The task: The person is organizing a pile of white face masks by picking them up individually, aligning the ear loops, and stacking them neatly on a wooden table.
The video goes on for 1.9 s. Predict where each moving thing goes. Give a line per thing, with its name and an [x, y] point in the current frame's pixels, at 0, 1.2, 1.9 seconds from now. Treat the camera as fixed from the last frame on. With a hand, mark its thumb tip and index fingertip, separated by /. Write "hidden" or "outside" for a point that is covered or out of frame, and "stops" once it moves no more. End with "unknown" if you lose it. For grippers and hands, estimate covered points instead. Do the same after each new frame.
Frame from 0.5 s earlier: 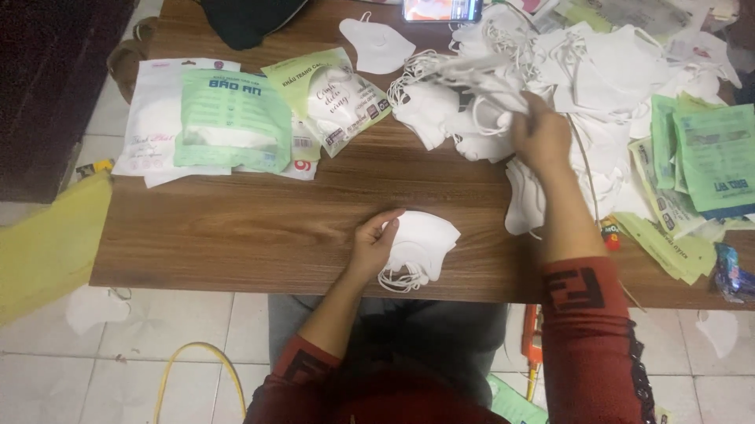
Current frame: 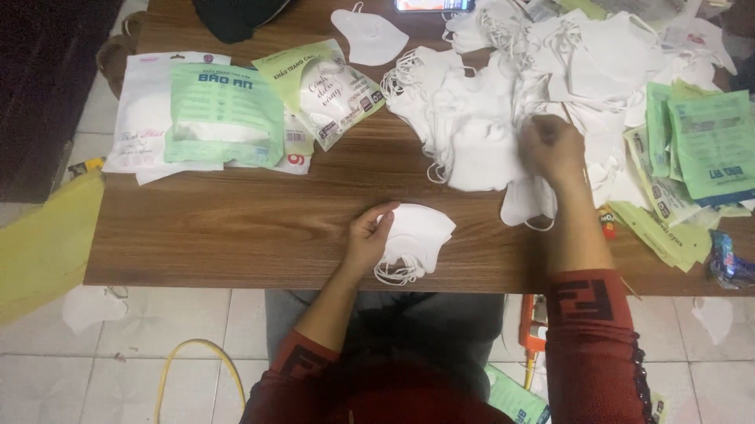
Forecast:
single white face mask: hidden [494, 145] [447, 245]
right hand: [527, 134]/[535, 122] [497, 175]/[492, 167] [464, 214]/[457, 212]

